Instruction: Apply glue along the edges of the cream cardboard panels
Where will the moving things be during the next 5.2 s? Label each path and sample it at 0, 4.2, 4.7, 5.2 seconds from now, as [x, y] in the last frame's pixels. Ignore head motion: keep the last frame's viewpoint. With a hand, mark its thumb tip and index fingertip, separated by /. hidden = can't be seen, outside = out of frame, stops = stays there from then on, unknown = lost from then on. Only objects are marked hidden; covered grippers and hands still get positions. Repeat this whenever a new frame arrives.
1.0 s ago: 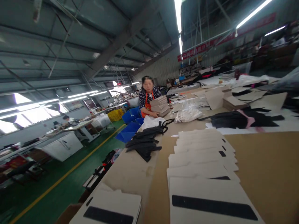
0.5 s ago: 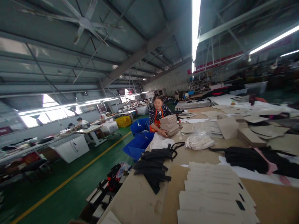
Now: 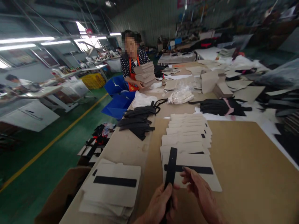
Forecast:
left hand: [171, 182]/[178, 188] [144, 127]/[142, 125] [153, 124]/[154, 124] [170, 125]/[170, 121]

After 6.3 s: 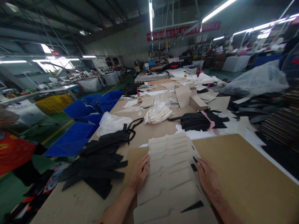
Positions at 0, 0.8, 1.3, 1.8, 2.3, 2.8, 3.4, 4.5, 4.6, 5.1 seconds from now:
cream cardboard panel with black stripe: [175, 219] [175, 219] [175, 219] [175, 219] [175, 219] outside outside outside outside outside
left hand: [148, 166]/[150, 158] [149, 166]/[150, 158] [149, 167]/[149, 157] [150, 167]/[150, 158] [145, 161]/[146, 156] [139, 200]/[137, 187] [151, 203]/[146, 188] [152, 211]/[147, 196] [152, 212]/[147, 196] outside/[145, 211]
right hand: [199, 164]/[196, 160] [200, 164]/[197, 160] [200, 165]/[198, 162] [200, 165]/[198, 162] [201, 164]/[199, 162] [214, 197]/[209, 191] [211, 193]/[207, 185] [207, 194]/[206, 185] [206, 194]/[206, 185] [223, 199]/[218, 189]

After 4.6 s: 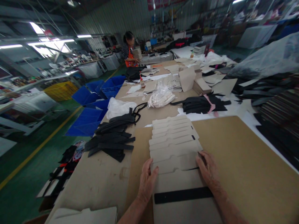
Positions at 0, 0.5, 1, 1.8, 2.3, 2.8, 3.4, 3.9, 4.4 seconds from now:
cream cardboard panel with black stripe: [183, 195] [186, 196] [187, 199] [186, 191] [186, 187] [181, 186] [184, 200] [170, 216] [170, 216]
cream cardboard panel with black stripe: [86, 218] [86, 218] [86, 218] [86, 218] [86, 218] [86, 218] [86, 218] outside outside
left hand: [156, 168]/[152, 160] [154, 179]/[151, 169] [161, 193]/[154, 178] [162, 192]/[153, 177] [164, 191]/[154, 175] [161, 192]/[159, 180] [168, 201]/[163, 183] outside outside
right hand: [198, 159]/[198, 154] [210, 162]/[208, 156] [212, 183]/[210, 174] [210, 171]/[208, 165] [209, 168]/[207, 162] [201, 175]/[198, 168] [199, 188]/[197, 175] outside outside/[127, 219]

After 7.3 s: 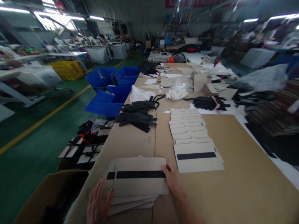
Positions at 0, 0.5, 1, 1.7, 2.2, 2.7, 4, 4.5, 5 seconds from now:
cream cardboard panel with black stripe: [140, 175] [196, 167] [195, 164] [202, 159] [202, 159] hidden hidden hidden hidden
cream cardboard panel with black stripe: [110, 175] [110, 175] [110, 175] [132, 177] [186, 174] [199, 172] [211, 168] hidden hidden
cream cardboard panel with black stripe: hidden hidden hidden hidden [130, 178] [130, 178] [169, 181] [202, 182] [203, 184]
right hand: [163, 166]/[161, 167] [214, 156]/[211, 154] [213, 154]/[213, 151] [152, 168]/[152, 167] [204, 164]/[201, 159] [218, 161]/[217, 157] [187, 170]/[185, 162] [221, 171]/[218, 164] [161, 171]/[160, 165]

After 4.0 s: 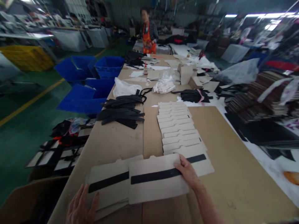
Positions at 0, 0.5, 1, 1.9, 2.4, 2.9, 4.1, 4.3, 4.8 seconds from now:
cream cardboard panel with black stripe: [156, 177] [189, 172] [190, 174] [190, 174] hidden hidden hidden hidden hidden
cream cardboard panel with black stripe: [110, 182] [110, 182] [110, 182] [178, 188] [190, 181] [192, 185] hidden hidden hidden
cream cardboard panel with black stripe: hidden hidden hidden [115, 181] [115, 181] [118, 184] [190, 192] [190, 193] [197, 188]
right hand: [175, 164]/[172, 156] [205, 159]/[203, 153] [149, 168]/[148, 162] [194, 172]/[192, 163] [206, 167]/[208, 159] [140, 170]/[142, 163] [210, 179]/[208, 168] [206, 177]/[207, 169] [137, 172]/[139, 164]

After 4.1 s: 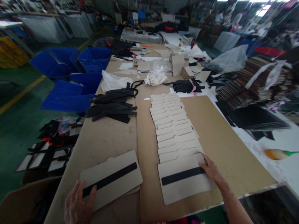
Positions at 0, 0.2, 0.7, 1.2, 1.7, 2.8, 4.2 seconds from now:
cream cardboard panel with black stripe: [184, 176] [183, 177] [189, 172] [189, 172] [189, 172] hidden hidden
cream cardboard panel with black stripe: [111, 179] [111, 179] [112, 180] [112, 182] [171, 188] [187, 184] hidden
cream cardboard panel with black stripe: hidden hidden hidden hidden [110, 176] [110, 176] [123, 142]
left hand: [93, 190]/[82, 180] [92, 190]/[82, 182] [91, 192]/[82, 184] [91, 193]/[82, 185] [92, 190]/[82, 181] [92, 189]/[83, 180] [86, 194]/[73, 188]
right hand: [200, 162]/[199, 153] [197, 161]/[198, 154] [131, 164]/[133, 157] [129, 169]/[130, 166] [190, 177]/[186, 169] [182, 170]/[180, 163] [139, 138]/[144, 133]

